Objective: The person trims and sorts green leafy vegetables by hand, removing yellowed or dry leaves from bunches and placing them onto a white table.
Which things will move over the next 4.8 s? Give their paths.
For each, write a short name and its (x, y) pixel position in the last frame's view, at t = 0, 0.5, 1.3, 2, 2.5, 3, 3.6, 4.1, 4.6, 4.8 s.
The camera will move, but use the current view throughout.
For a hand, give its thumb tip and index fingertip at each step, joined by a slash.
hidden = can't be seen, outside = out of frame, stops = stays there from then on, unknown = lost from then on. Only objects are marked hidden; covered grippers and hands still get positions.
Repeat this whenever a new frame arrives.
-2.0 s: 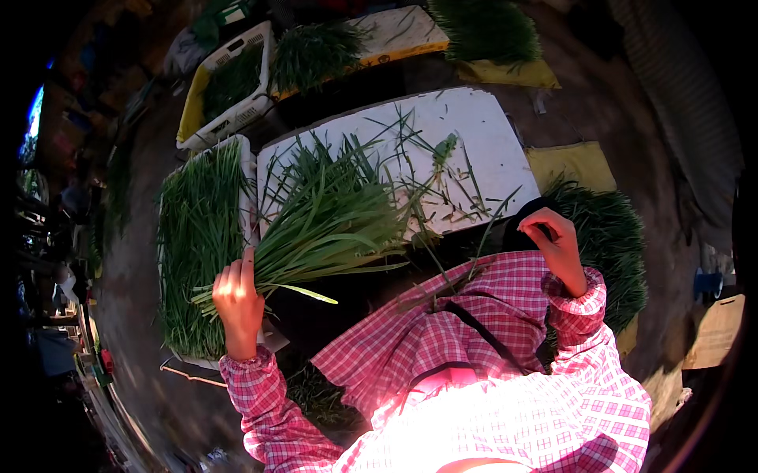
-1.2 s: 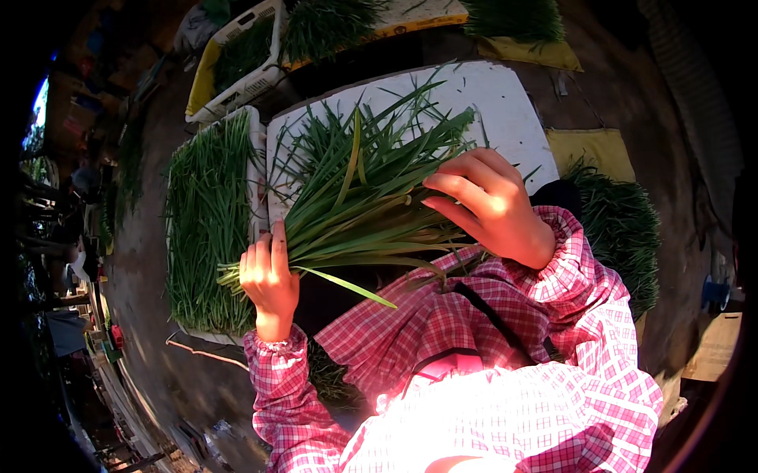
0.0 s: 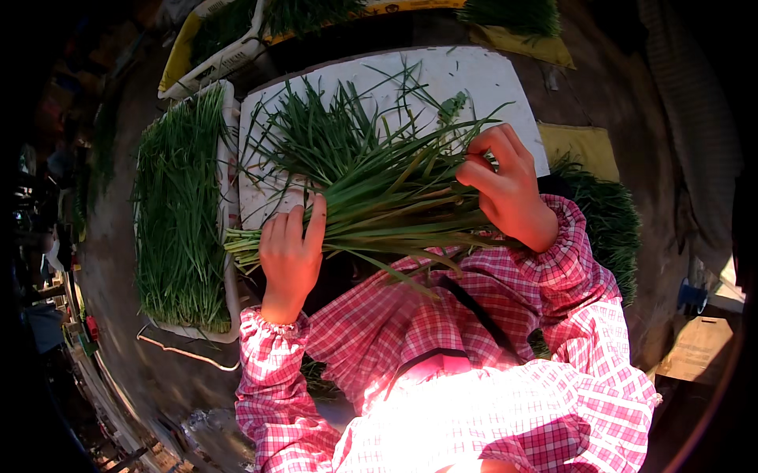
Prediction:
bunch of green garlic chives: (373, 203) (384, 179) (389, 168) (380, 169) (378, 164) (378, 162) (372, 160) (380, 156) (355, 127) (319, 124)
left hand: (306, 232)/(318, 196) (314, 211)/(319, 174) (326, 203)/(333, 169) (311, 206)/(312, 173) (315, 199)/(295, 173) (324, 193)/(300, 170) (313, 199)/(305, 168) (313, 201)/(311, 167) (314, 186)/(293, 163) (334, 188)/(321, 173)
right hand: (476, 175)/(470, 172) (477, 177)/(475, 163) (449, 177)/(447, 165) (514, 195)/(520, 196) (489, 242)/(476, 231) (457, 182)/(456, 164) (403, 151)/(411, 141) (430, 166)/(424, 150) (559, 223)/(544, 246) (427, 241)/(411, 218)

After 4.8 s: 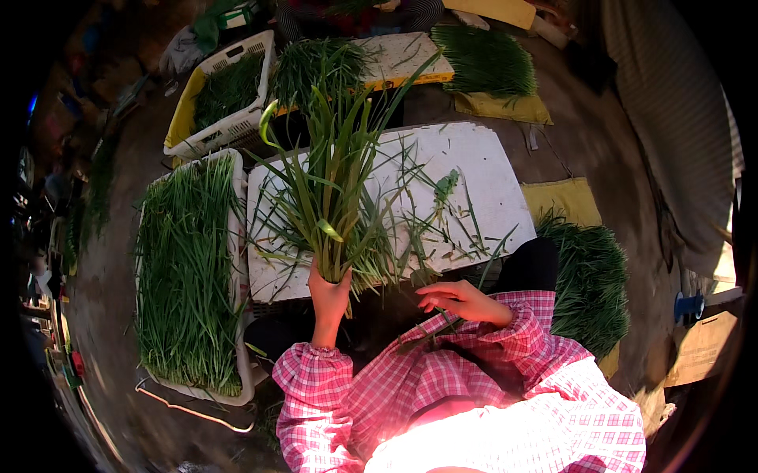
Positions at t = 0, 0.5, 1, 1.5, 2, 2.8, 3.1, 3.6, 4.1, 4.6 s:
bunch of green garlic chives: (334, 207) (412, 231) (411, 241) (427, 243) (428, 239) (525, 169) (552, 156) (558, 209) (563, 219) (589, 198)
left hand: (348, 267)/(336, 253) (423, 320)/(425, 304) (421, 321)/(422, 302) (425, 332)/(439, 312) (423, 327)/(437, 326) (376, 278)/(377, 261) (376, 276)/(375, 260) (627, 338)/(639, 324) (581, 372)/(586, 349) (445, 367)/(465, 346)
right hand: (433, 311)/(418, 292) (433, 300)/(393, 263) (423, 306)/(396, 266) (442, 270)/(396, 234) (422, 267)/(394, 233) (493, 183)/(499, 176) (520, 169)/(522, 167) (554, 187)/(551, 184) (566, 195)/(564, 182) (559, 193)/(562, 188)

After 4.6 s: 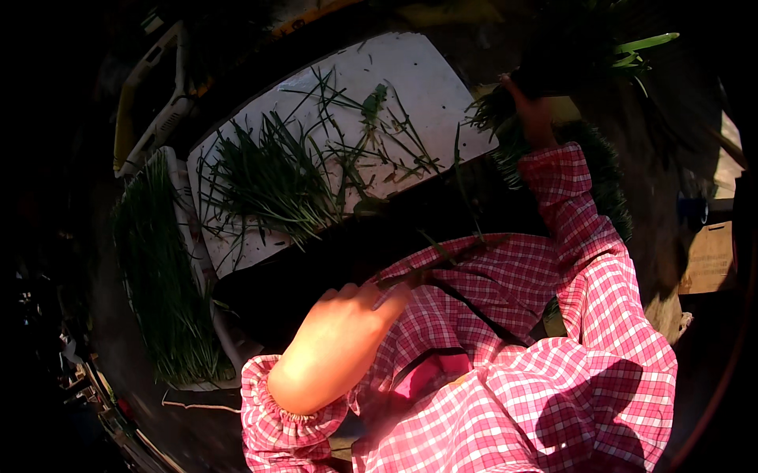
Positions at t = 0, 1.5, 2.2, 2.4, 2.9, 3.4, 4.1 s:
bunch of green garlic chives: (545, 77) (501, 68) outside outside (448, 97) (422, 108) (420, 106)
left hand: (375, 321)/(397, 291) (407, 244)/(404, 225) (393, 245)/(389, 225) (378, 244)/(368, 224) (387, 246)/(382, 230) (386, 243)/(380, 225) (287, 231)/(282, 237)
right hand: (502, 77)/(506, 71) (436, 89)/(442, 82) (323, 18)/(329, 12) (332, 18)/(336, 16) (435, 104)/(447, 102) (412, 108)/(446, 99) (312, 203)/(328, 179)

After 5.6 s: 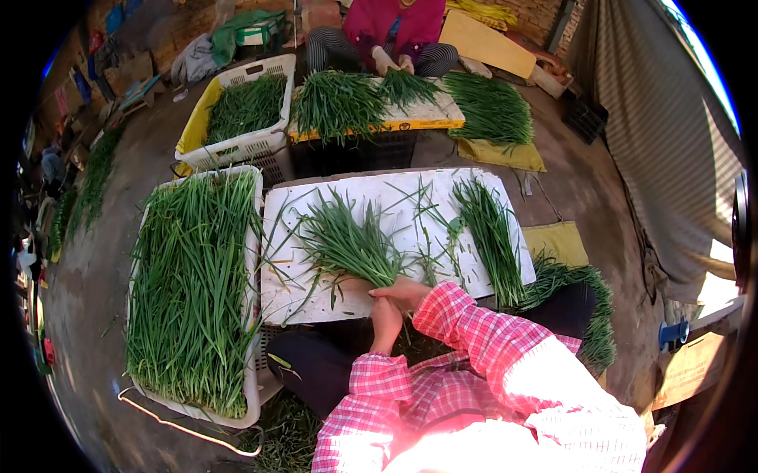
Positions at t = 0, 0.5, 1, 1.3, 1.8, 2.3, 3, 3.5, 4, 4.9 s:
bunch of green garlic chives: (359, 248) (365, 250) (403, 231) (401, 232) (399, 240) (433, 244) (434, 244) (428, 243) (366, 265) (364, 270)
left hand: (389, 295)/(389, 294) (400, 296)/(391, 296) (353, 297)/(344, 289) (422, 302)/(411, 304) (431, 295)/(427, 304) (436, 313)/(432, 320) (436, 320)/(431, 324) (442, 334)/(427, 328) (434, 307)/(412, 282) (368, 262)/(372, 259)
right hand: (370, 292)/(368, 283) (380, 290)/(382, 300) (419, 285)/(415, 278) (421, 293)/(420, 272) (415, 302)/(416, 283) (433, 300)/(426, 293) (435, 303)/(422, 287) (433, 311)/(424, 293) (420, 312)/(420, 290) (439, 292)/(434, 275)

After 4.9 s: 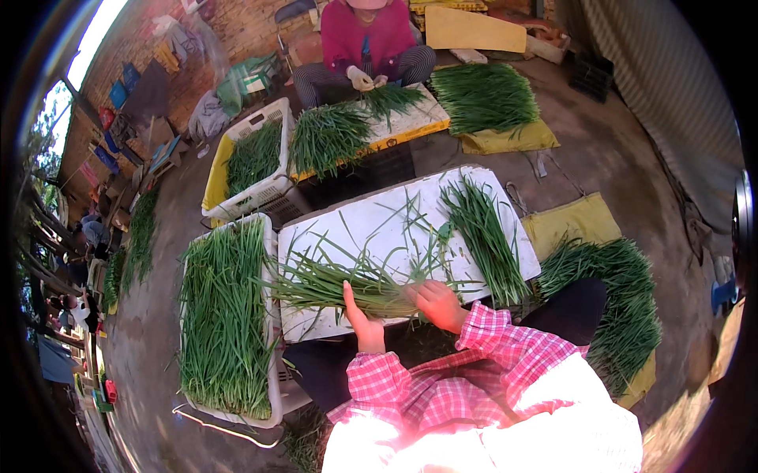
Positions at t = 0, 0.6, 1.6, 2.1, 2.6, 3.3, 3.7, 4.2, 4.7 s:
bunch of green garlic chives: (346, 291) (350, 303) (327, 313) (308, 296) (331, 279) (329, 331) (328, 363) (303, 378) (322, 376)
left hand: (344, 284)/(353, 280) (333, 307)/(344, 286) (348, 329)/(333, 283) (351, 299)/(341, 283) (365, 269)/(356, 268) (345, 333)/(326, 330) (363, 364)/(338, 369) (279, 401)/(264, 395) (347, 389)/(326, 374)
right hand: (420, 302)/(409, 287) (420, 325)/(409, 313) (422, 335)/(410, 319) (397, 320)/(395, 302) (422, 323)/(414, 309) (430, 299)/(411, 279) (400, 306)/(398, 301) (441, 283)/(431, 291) (382, 359)/(380, 328)

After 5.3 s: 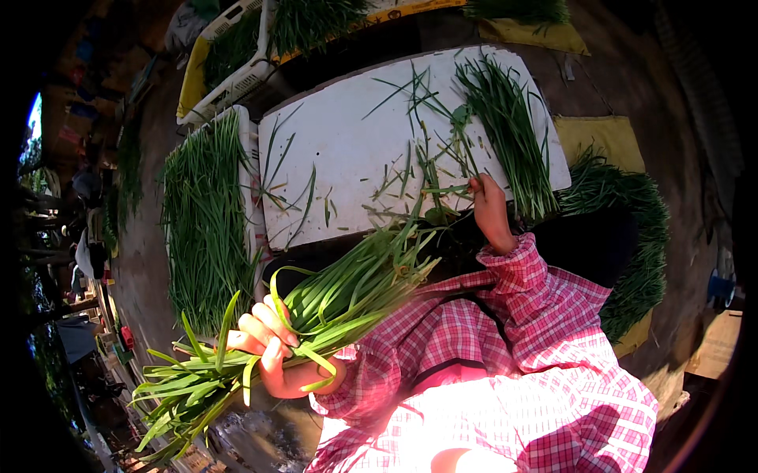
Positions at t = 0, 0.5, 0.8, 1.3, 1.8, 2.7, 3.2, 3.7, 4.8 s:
bunch of green garlic chives: (290, 331) (293, 323) (313, 323) (309, 325) (296, 330) (290, 331) (303, 323) (309, 318) (269, 325)
handful of yellowed chive leaves: hidden hidden hidden hidden hidden (462, 185) (450, 205) (454, 197) (519, 158)
left hand: (281, 348)/(271, 348) (296, 336)/(275, 341) (328, 334)/(315, 335) (305, 342)/(306, 338) (255, 362)/(259, 355) (241, 364)/(234, 362) (227, 361)/(229, 358) (249, 346)/(245, 342) (191, 360)/(194, 359)
right hand: (474, 185)/(472, 184) (417, 247)/(414, 233) (386, 254)/(402, 220) (408, 236)/(412, 232) (401, 255)/(405, 245) (456, 202)/(462, 199) (443, 240)/(428, 234) (443, 239)/(441, 224) (508, 181)/(501, 172)

